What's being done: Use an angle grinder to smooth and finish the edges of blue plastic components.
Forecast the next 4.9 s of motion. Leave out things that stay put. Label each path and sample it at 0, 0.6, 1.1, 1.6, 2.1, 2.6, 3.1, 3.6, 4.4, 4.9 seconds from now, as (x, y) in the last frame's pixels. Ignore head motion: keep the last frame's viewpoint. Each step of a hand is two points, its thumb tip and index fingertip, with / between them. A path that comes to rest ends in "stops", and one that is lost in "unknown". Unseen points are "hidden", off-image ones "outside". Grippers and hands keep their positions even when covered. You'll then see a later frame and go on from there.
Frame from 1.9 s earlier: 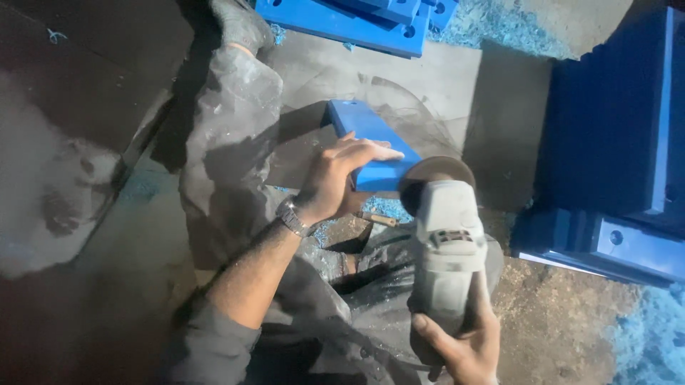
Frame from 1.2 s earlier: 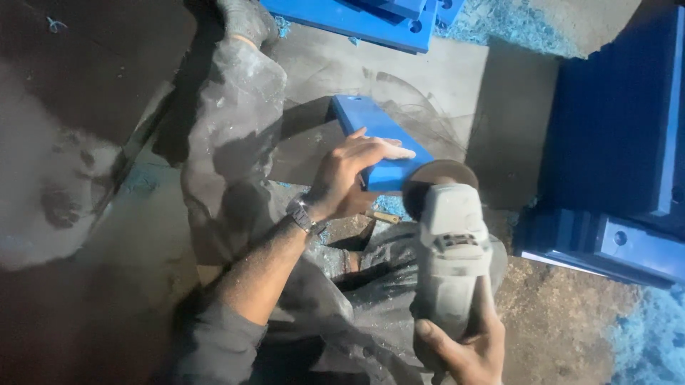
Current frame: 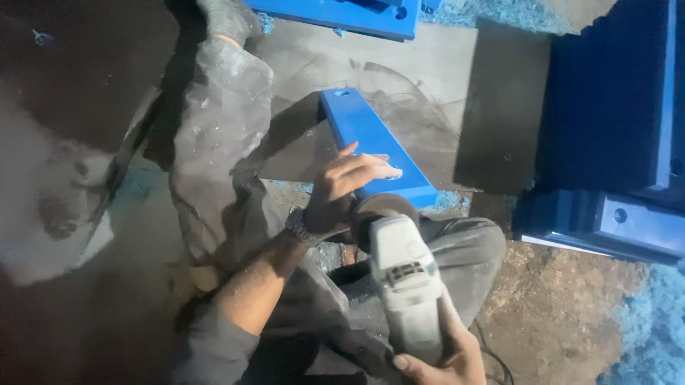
grey angle grinder: (408, 287) (543, 279) (548, 225) (499, 159) (494, 158) (487, 155) stops
blue plastic bar with two holes: (372, 143) (371, 152) (361, 158) (364, 149) (361, 151) (362, 150) (360, 146) (358, 164) (346, 168) (349, 169)
small deburring knife: (373, 209) (373, 209) (373, 209) (373, 209) (373, 209) (373, 209) (373, 209) (373, 209) (369, 201) (443, 165)
left hand: (387, 201)/(393, 176) (381, 211)/(390, 180) (368, 207)/(390, 199) (373, 207)/(392, 195) (371, 211)/(390, 203) (369, 212)/(388, 204) (367, 215)/(383, 206) (367, 200)/(366, 191) (345, 194)/(349, 150) (361, 193)/(369, 148)
right hand: (397, 356)/(429, 283) (515, 323)/(538, 286) (519, 265)/(552, 225) (480, 194)/(511, 162) (489, 199)/(489, 181) (466, 180)/(485, 166) (351, 180)/(388, 147) (377, 197)/(370, 142) (371, 224)/(368, 201) (439, 175)/(441, 166)

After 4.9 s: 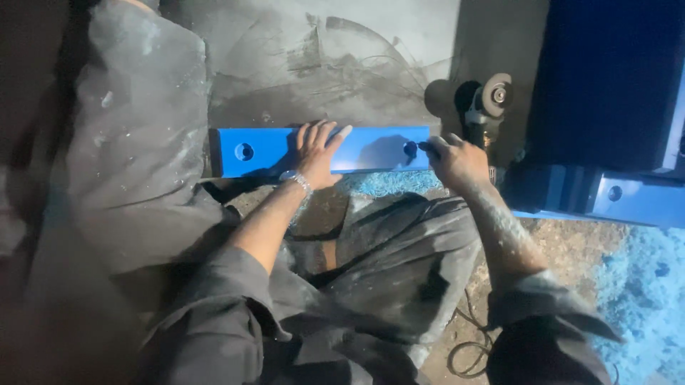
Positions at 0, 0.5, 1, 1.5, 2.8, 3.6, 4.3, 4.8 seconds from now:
blue plastic bar with two holes: (326, 151) (324, 147) (323, 149) (326, 151) (379, 140) (369, 149) (369, 145) (369, 142)
small deburring knife: (433, 149) (425, 134) (414, 161) (424, 143) (351, 163) (309, 138) (292, 142) (364, 189)
left hand: (341, 177)/(348, 125) (324, 157)/(351, 122) (332, 161)/(352, 126) (338, 160)/(356, 126) (285, 175)/(280, 118) (294, 181)/(285, 122) (290, 177)/(283, 119) (295, 176)/(284, 120)
right hand: (427, 154)/(429, 143) (421, 139)/(423, 135) (409, 160)/(420, 173) (426, 153)/(422, 147) (354, 169)/(352, 155) (317, 139)/(320, 136) (299, 126)/(299, 133) (374, 180)/(363, 181)

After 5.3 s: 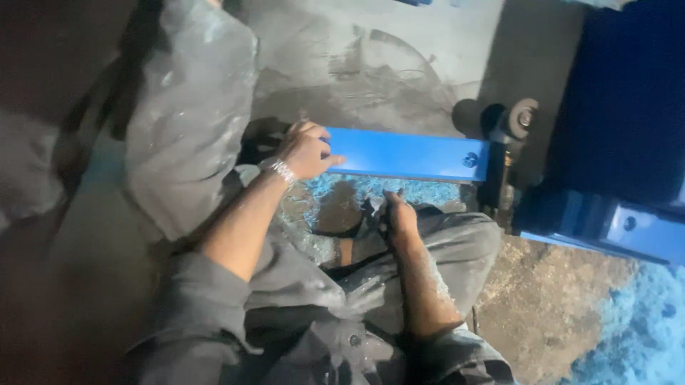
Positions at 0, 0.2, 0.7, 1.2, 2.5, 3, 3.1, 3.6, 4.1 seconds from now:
blue plastic bar with two holes: (394, 154) (394, 156) (387, 156) (382, 159) (398, 150) outside outside outside hidden
small deburring knife: (390, 209) (389, 206) (458, 165) (401, 200) (404, 185) outside outside (466, 221) (589, 257)
left hand: (340, 162)/(326, 160) (334, 181)/(343, 139) (321, 178)/(340, 134) (309, 179)/(332, 134) (328, 180)/(342, 124) outside outside (399, 194)/(394, 172) (438, 255)/(439, 242)
right hand: (387, 189)/(387, 199) (392, 188)/(389, 197) (451, 163)/(461, 162) (391, 204)/(391, 204) (410, 155)/(406, 166) outside outside (470, 190)/(461, 184) (572, 243)/(599, 241)

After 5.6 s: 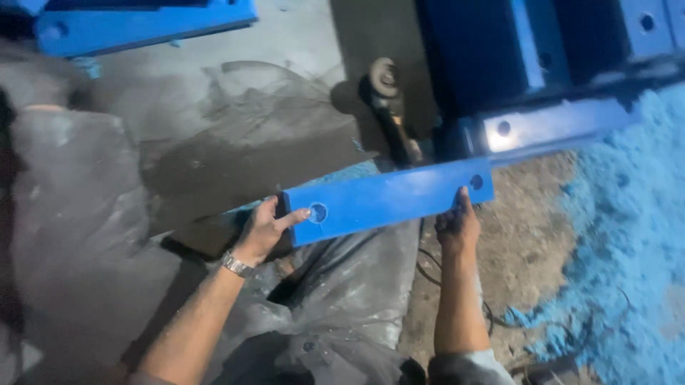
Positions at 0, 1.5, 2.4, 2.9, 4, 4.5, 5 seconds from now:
blue plastic bar with two holes: (394, 199) (114, 187) (136, 175) (132, 178) (160, 191) (192, 182) (160, 198)
small deburring knife: (452, 219) (345, 153) (326, 130) (341, 155) (365, 163) (301, 176) (229, 176)
left hand: (304, 213)/(301, 203) (265, 194)/(253, 156) (259, 185)/(252, 147) (257, 191)/(254, 150) (259, 208)/(244, 157) (238, 211)/(210, 160) (233, 206)/(203, 161)
right hand: (465, 189)/(460, 206) (337, 159)/(341, 158) (323, 136)/(326, 134) (339, 155)/(351, 156) (359, 168)/(364, 164) (301, 183)/(295, 170) (232, 183)/(223, 174)

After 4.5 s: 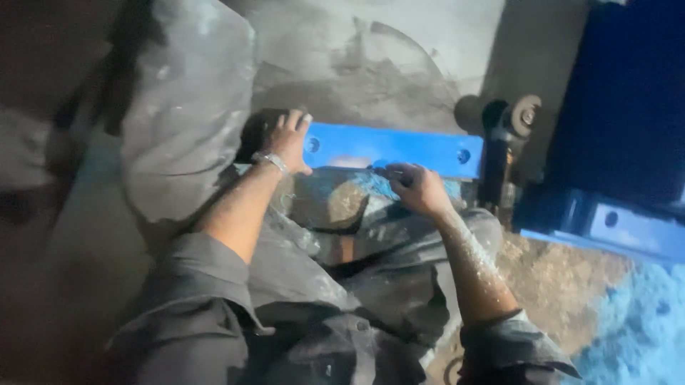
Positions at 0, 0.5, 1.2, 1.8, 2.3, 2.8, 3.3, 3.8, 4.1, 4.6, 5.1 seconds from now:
blue plastic bar with two holes: (390, 150) (392, 146) (392, 147) (389, 144) (388, 144) (386, 139) (394, 140) (396, 142) (396, 139) (374, 144) (379, 152)
small deburring knife: (394, 173) (325, 141) (304, 122) (321, 144) (326, 134) (346, 190) (314, 147) (316, 116) (347, 147) (343, 218) (343, 218)
left hand: (309, 174)/(309, 116) (305, 167)/(300, 113) (306, 171)/(305, 114) (309, 166)/(305, 109) (308, 163)/(305, 109) (305, 164)/(308, 109) (300, 133)/(302, 107) (322, 164)/(306, 109) (319, 164)/(305, 108) (335, 176)/(348, 125) (316, 180)/(341, 134)
right hand: (392, 181)/(390, 165) (331, 149)/(326, 137) (312, 122)/(326, 121) (327, 147)/(345, 147) (330, 123)/(325, 130) (347, 197)/(352, 187) (319, 152)/(312, 145) (326, 117)/(331, 114) (341, 152)/(355, 146) (442, 174)/(452, 163) (468, 167)/(504, 158)

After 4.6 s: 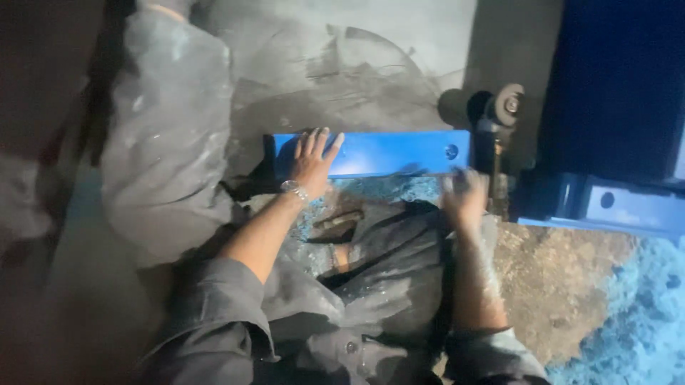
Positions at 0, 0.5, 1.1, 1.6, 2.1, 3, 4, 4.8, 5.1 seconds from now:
grey angle grinder: (492, 141) (498, 145) (554, 189) (535, 208) (522, 210) (505, 210) (401, 214) (407, 219) (441, 217)
blue plastic bar with two holes: (370, 154) (375, 163) (366, 147) (371, 154) (375, 156) (369, 157) (380, 156) (429, 155) (428, 154)
left hand: (332, 190)/(340, 137) (312, 197)/(334, 147) (310, 162)/(307, 143) (323, 168)/(320, 153) (323, 169)/(318, 154) (319, 168)/(313, 154) (306, 158)/(315, 144) (319, 168)/(333, 148) (328, 167)/(331, 149)
right hand: (445, 179)/(455, 167) (474, 167)/(512, 155) (532, 209)/(523, 194) (506, 218)/(522, 197) (493, 221)/(513, 195) (476, 216)/(489, 194) (375, 228)/(400, 186) (395, 228)/(416, 191) (425, 227)/(442, 198)

